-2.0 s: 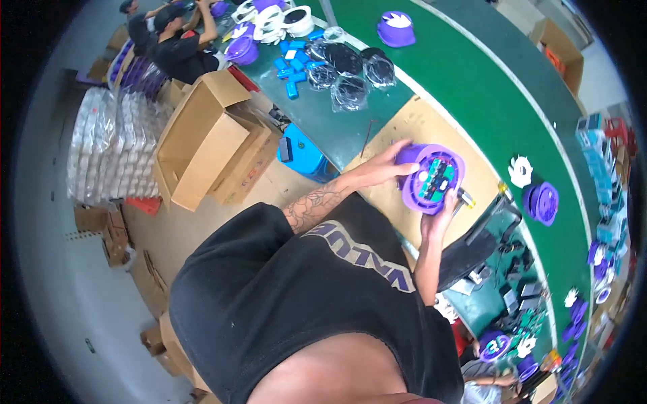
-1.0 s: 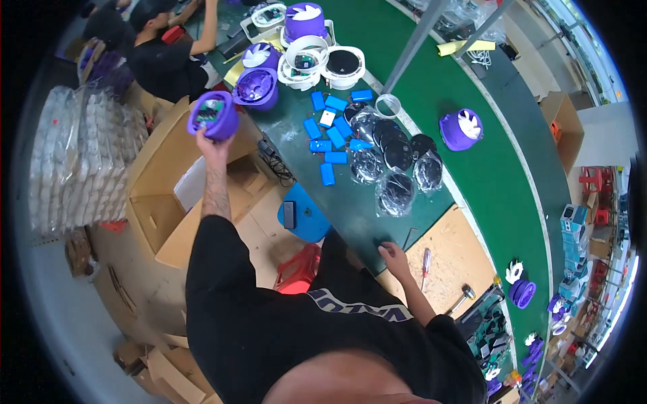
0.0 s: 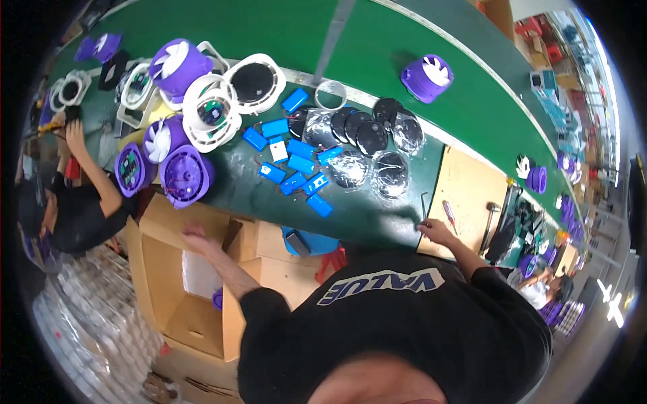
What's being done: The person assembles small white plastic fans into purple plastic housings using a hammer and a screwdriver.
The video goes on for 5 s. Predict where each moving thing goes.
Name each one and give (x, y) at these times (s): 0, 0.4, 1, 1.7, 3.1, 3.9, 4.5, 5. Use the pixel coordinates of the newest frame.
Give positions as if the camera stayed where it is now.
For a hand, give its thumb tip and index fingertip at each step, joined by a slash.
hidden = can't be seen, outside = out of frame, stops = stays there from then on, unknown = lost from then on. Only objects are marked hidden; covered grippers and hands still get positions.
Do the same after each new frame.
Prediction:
purple fan housing with circuit board: (426, 80) (426, 80) (451, 95) (488, 191) (473, 197) stops
white plastic fan: (436, 70) (436, 70) (466, 89) hidden hidden hidden hidden hidden
yellow and black mallet: (489, 221) (489, 221) (489, 221) (489, 221) (489, 221) (516, 217) (519, 231) (538, 229)
red-handled screwdriver: (450, 215) (450, 215) (450, 215) (447, 222) (499, 210) (500, 215) (503, 218) (496, 213)
left hand: (182, 225)/(186, 217) (374, 245)/(374, 253) (435, 79)/(423, 81) (438, 213)/(430, 196) (480, 196)/(482, 187) (485, 203)/(483, 195) (487, 202)/(485, 196) (480, 200)/(477, 192)
right hand: (419, 226)/(421, 229) (447, 170)/(438, 178) (463, 95)/(448, 94) (472, 213)/(482, 198) (465, 244)/(465, 237) (508, 240)/(506, 239) (512, 244)/(513, 243) (522, 244)/(522, 242)

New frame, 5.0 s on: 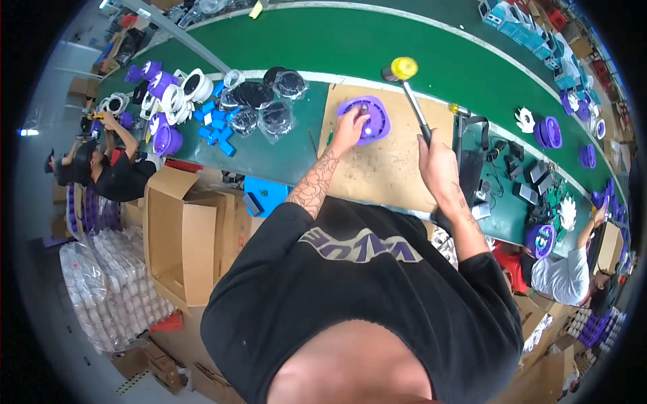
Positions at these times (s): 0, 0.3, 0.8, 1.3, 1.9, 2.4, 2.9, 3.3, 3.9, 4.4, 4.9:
purple fan housing with circuit board: (365, 119) (365, 119) (365, 119) (365, 119) (379, 127) (411, 131) (411, 131) (403, 136) (410, 111) (446, 64) (481, 81)
white plastic fan: hidden hidden hidden hidden hidden (395, 127) (394, 126) (388, 134) (360, 151) (327, 150) (343, 87)
purple plastic ring: hidden hidden hidden hidden hidden (381, 100) (412, 99) (410, 100) (397, 86) (459, 73) (459, 73)
yellow and black mallet: (412, 97) (376, 121) (384, 115) (415, 129) (417, 154) stops
red-handled screwdriver: (362, 111) (358, 115) (365, 108) (339, 157) (374, 163) stops
left hand: (368, 115)/(366, 110) (370, 112)/(368, 106) (369, 113)/(369, 109) (347, 142)/(345, 148) (381, 158)/(360, 128) (402, 149)/(383, 111) (399, 145)/(385, 109) (392, 145)/(379, 117) (357, 148)/(351, 133) (328, 155)/(318, 145) (342, 104)/(334, 95)
right hand: (421, 140)/(430, 142) (402, 152)/(411, 152) (407, 149)/(416, 149) (404, 156)/(416, 139) (374, 138)/(383, 121) (413, 122)/(408, 127) (415, 121)/(408, 128) (405, 126)/(401, 132) (407, 110)/(415, 117) (430, 75)/(444, 70) (467, 87)/(482, 83)

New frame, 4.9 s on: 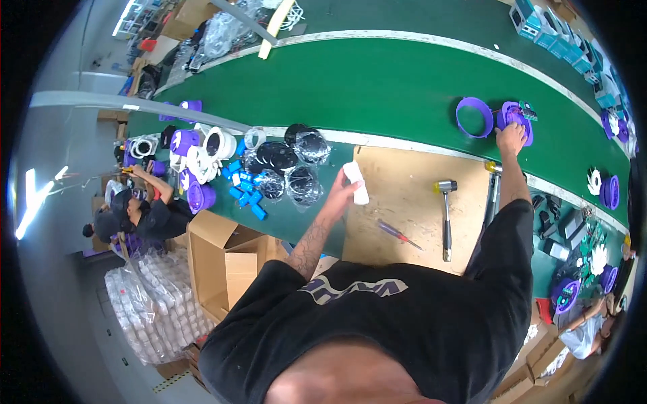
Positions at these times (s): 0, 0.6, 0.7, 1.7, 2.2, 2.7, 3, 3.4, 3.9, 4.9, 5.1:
purple fan housing with circuit board: (515, 122) (537, 138) stops
white plastic fan: (356, 183) (428, 126) stops
yellow and black mallet: (447, 212) (444, 203) (443, 202) (449, 190) (445, 188) stops
left hand: (360, 182)/(353, 165) (420, 201)/(416, 215) (416, 219)/(411, 230) (342, 280)/(343, 287) (337, 259)/(340, 260) (340, 273)/(342, 275) (341, 264)/(344, 265) stops
right hand: (499, 128)/(515, 122) (457, 234)/(461, 229) (455, 233)/(458, 229) (443, 225)/(444, 233) stops

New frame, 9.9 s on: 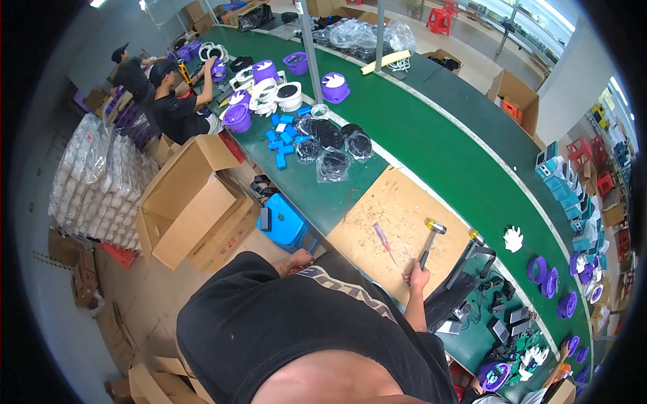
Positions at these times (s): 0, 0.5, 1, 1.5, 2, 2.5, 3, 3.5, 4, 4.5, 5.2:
purple housing with white fan: (335, 88) (335, 88) (335, 88) (335, 88) (335, 88) (335, 88) (335, 88) (356, 99) (363, 109) (391, 138) (408, 200)
left hand: (314, 258)/(313, 260) (313, 257)/(312, 260) (313, 258)/(311, 261) (315, 207)/(316, 211) (344, 126)/(348, 131) (367, 185)/(369, 192) (354, 127)/(358, 130) (348, 118)/(350, 116) (350, 121)/(353, 118) (367, 143)/(366, 144) (378, 237)/(371, 225)
right hand: (417, 260)/(413, 268) (417, 260)/(413, 268) (417, 260)/(413, 269) (417, 261)/(412, 270) (416, 266)/(412, 276) (417, 266)/(414, 275) (416, 268)/(413, 276) (416, 270)/(412, 280) (414, 273)/(410, 282) (417, 265)/(411, 274) (418, 259)/(412, 271)

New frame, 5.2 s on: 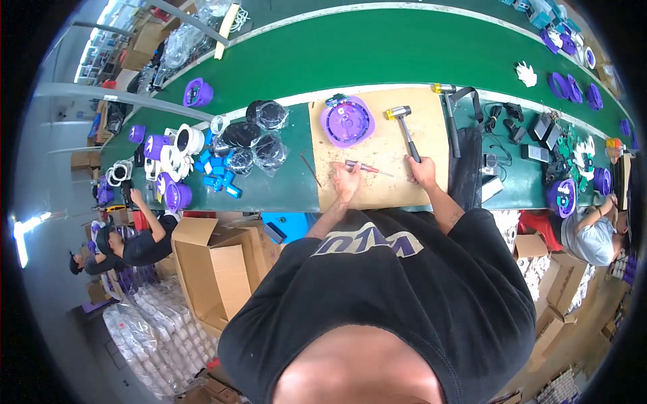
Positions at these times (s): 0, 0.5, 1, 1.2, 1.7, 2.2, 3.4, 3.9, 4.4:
yellow and black mallet: (404, 129) (401, 127) (400, 128) (405, 129) (386, 103) (369, 118) (414, 171) stops
red-handled screwdriver: (366, 168) (364, 175) (324, 108) (332, 109) (340, 113) (345, 110) (319, 156) stops
purple housing with white fan: (347, 121) (347, 121) (347, 121) (347, 121) (347, 121) (347, 121) (346, 119) (372, 131) (387, 141)
left hand: (359, 167)/(343, 164) (367, 165)/(366, 162) (330, 111)/(328, 103) (338, 112)/(335, 103) (346, 114)/(344, 107) (356, 118)/(352, 110) (337, 158)/(333, 150) (384, 156)/(354, 122) (383, 149)/(361, 127)
right hand: (408, 154)/(413, 168) (405, 153)/(409, 166) (405, 156)/(409, 167) (409, 155)/(412, 166) (408, 148)/(417, 150) (399, 158)/(410, 156) (357, 141)/(354, 126) (383, 134)/(389, 126) (403, 140)/(400, 137)

